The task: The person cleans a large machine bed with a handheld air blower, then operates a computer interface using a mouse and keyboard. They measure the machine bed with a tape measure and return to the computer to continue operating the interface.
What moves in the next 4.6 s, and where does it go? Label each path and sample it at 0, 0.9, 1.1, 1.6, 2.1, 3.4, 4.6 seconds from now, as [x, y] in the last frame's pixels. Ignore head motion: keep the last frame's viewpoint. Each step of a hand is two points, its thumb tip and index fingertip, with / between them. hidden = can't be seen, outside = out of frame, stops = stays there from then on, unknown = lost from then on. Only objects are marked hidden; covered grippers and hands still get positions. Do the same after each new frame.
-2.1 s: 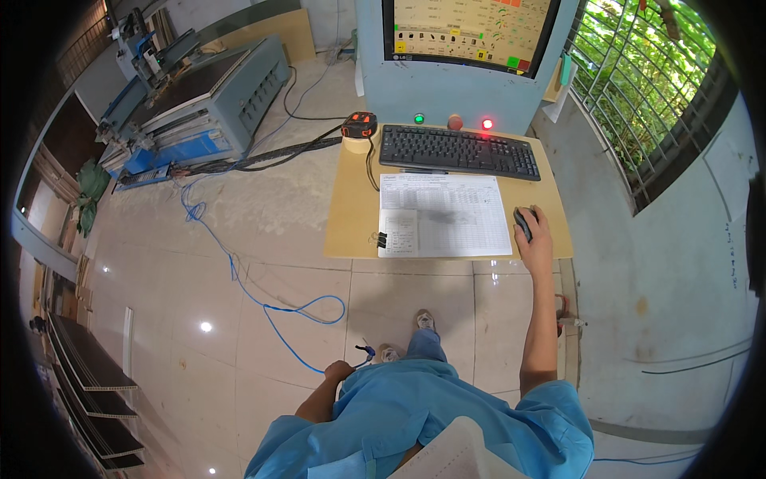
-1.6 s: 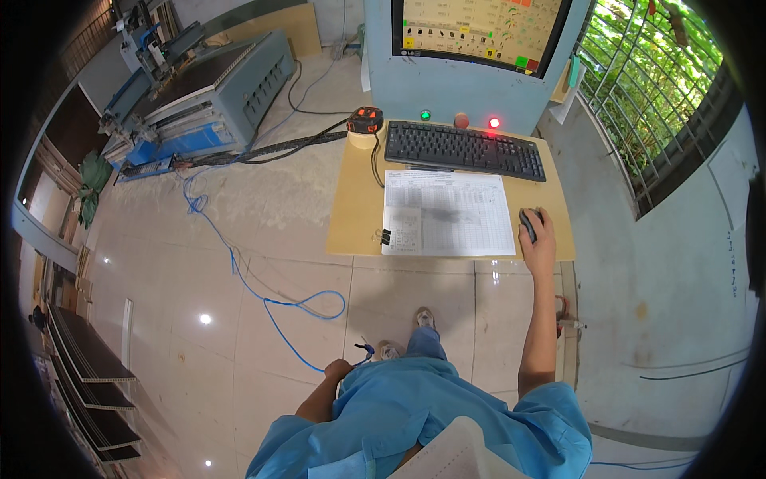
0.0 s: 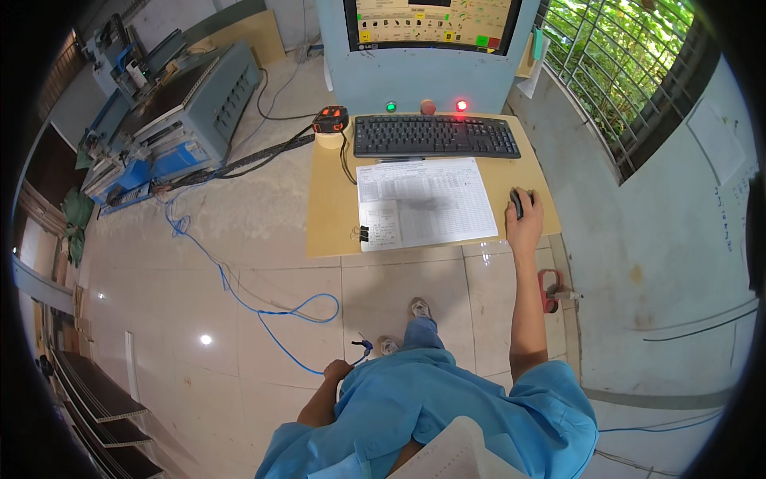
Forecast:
air blower gun with blue hose: [365, 345] [360, 339] [345, 333] hidden hidden [306, 246] [306, 246]
orange and black tape measure: [330, 119] [330, 119] [330, 119] [330, 119] [336, 117] [243, 187] [321, 341]
left hand: [354, 368]/[346, 368] [343, 357]/[343, 356] [321, 336]/[320, 330] [264, 264]/[257, 261] [351, 128]/[332, 98] [234, 187]/[236, 172] [321, 326]/[324, 330]

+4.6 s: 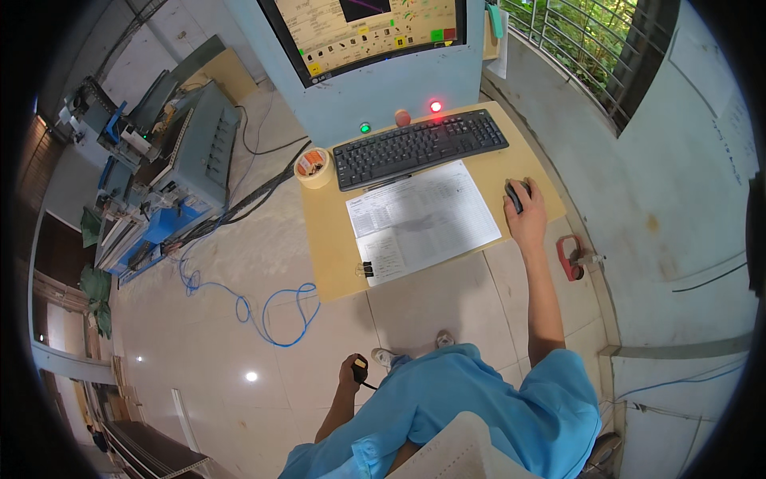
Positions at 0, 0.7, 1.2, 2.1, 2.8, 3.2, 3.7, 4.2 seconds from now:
orange and black tape measure: [359, 369] [380, 390] [379, 383] [380, 390] [381, 392] [363, 385] [323, 333] [290, 265]
left hand: [356, 355]/[360, 358] [375, 375]/[379, 378] [375, 367]/[378, 368] [375, 374]/[380, 376] [375, 377]/[380, 378] [357, 370]/[361, 372] [320, 320]/[327, 321] [280, 254]/[295, 259]

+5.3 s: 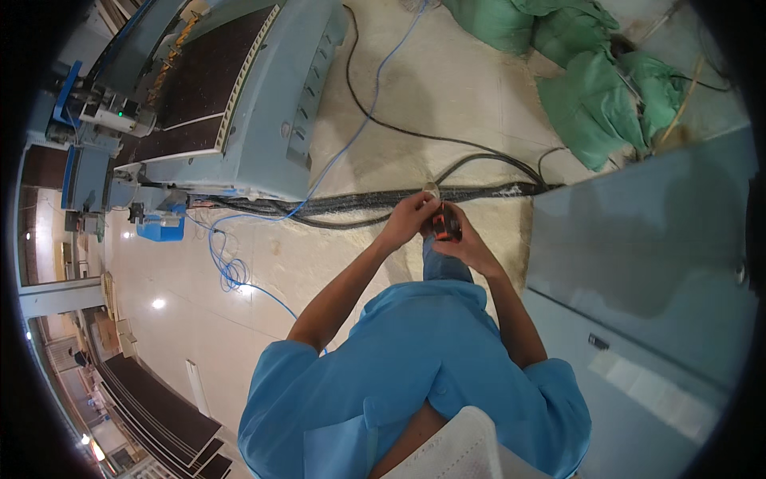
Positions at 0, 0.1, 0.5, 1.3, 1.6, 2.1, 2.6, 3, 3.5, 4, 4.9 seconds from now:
orange and black tape measure: [445, 224] [438, 167] [399, 97] outside outside [263, 16] [261, 7] [269, 1] outside outside [277, 3]
left hand: [436, 203]/[438, 211] [428, 147]/[428, 154] [385, 98]/[380, 97] [243, 113]/[242, 113] [259, 130]/[264, 125] [335, 67]/[338, 72] [262, 94]/[261, 104] [230, 125]/[226, 141] [230, 127]/[226, 140] [259, 117]/[260, 128] [329, 60]/[334, 67]
right hand: [437, 242]/[443, 211] [429, 179]/[435, 156] [398, 96]/[385, 91] outside outside/[315, 2] [260, 19]/[262, 25] [261, 10]/[258, 19] outside/[266, 8] outside/[267, 8] outside/[270, 8] [280, 0]/[274, 11]

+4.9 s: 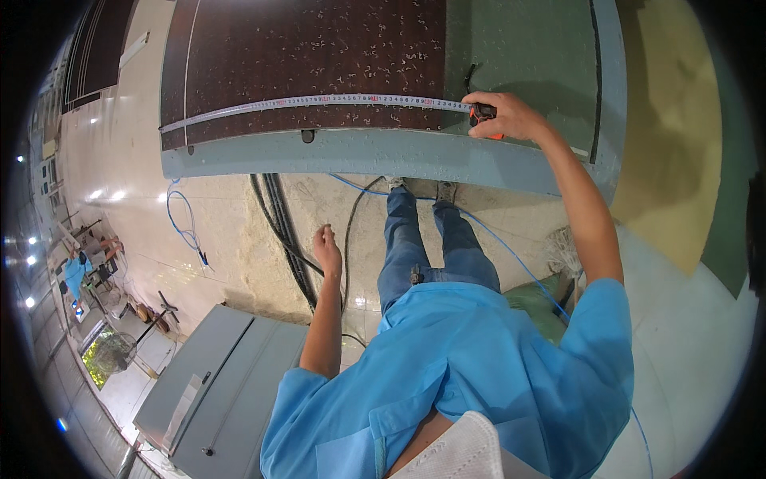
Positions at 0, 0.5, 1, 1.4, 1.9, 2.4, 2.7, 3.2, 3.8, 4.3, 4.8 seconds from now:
orange and black tape measure: [485, 119] [484, 119] [479, 244] [469, 216] [467, 326] [440, 139] [432, 216] [450, 230] outside outside [438, 183]
left hand: [327, 228]/[329, 225] [344, 198]/[349, 193] [428, 161]/[437, 161] [468, 147]/[473, 156] [467, 3]/[472, 10] [440, 108]/[447, 115] [439, 50]/[440, 54] outside [401, 71]/[393, 61] [398, 69]/[392, 60] [401, 65]/[393, 55]
right hand: [477, 137]/[468, 107] [472, 138]/[462, 115] [475, 233]/[464, 217] [467, 206]/[464, 192] [464, 313]/[467, 293] [441, 126]/[436, 121] [432, 199]/[430, 189] [455, 214]/[450, 202] outside outside [425, 169]/[442, 161]

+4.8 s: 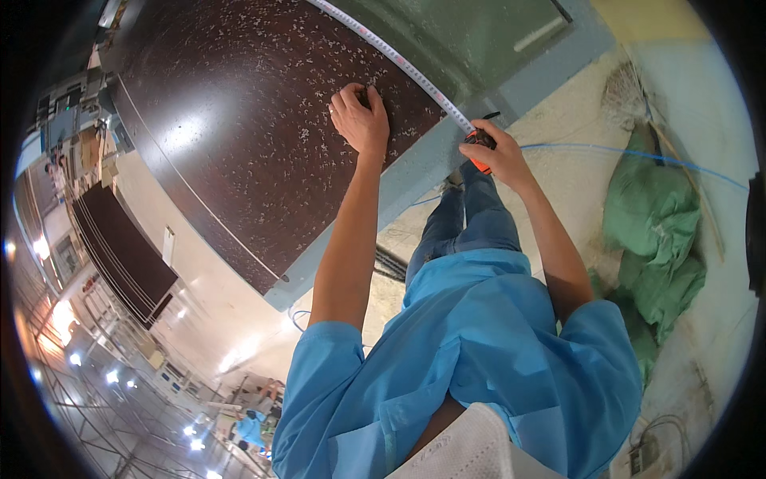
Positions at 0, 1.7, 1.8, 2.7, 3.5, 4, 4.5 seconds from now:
orange and black tape measure: [481, 147] [467, 161] [466, 161] [443, 171] [500, 212] [433, 308] [372, 365]
left hand: [371, 90]/[358, 90] [405, 142]/[406, 128] [405, 141]/[406, 127] [353, 51]/[374, 47] [401, 112]/[422, 117] [383, 329]/[384, 322] [364, 366]/[368, 353]
right hand: [462, 147]/[469, 128] [450, 170]/[465, 142] [450, 169]/[465, 141] [444, 155]/[430, 155] [492, 200]/[477, 196] [425, 327]/[412, 304] [373, 378]/[356, 362]

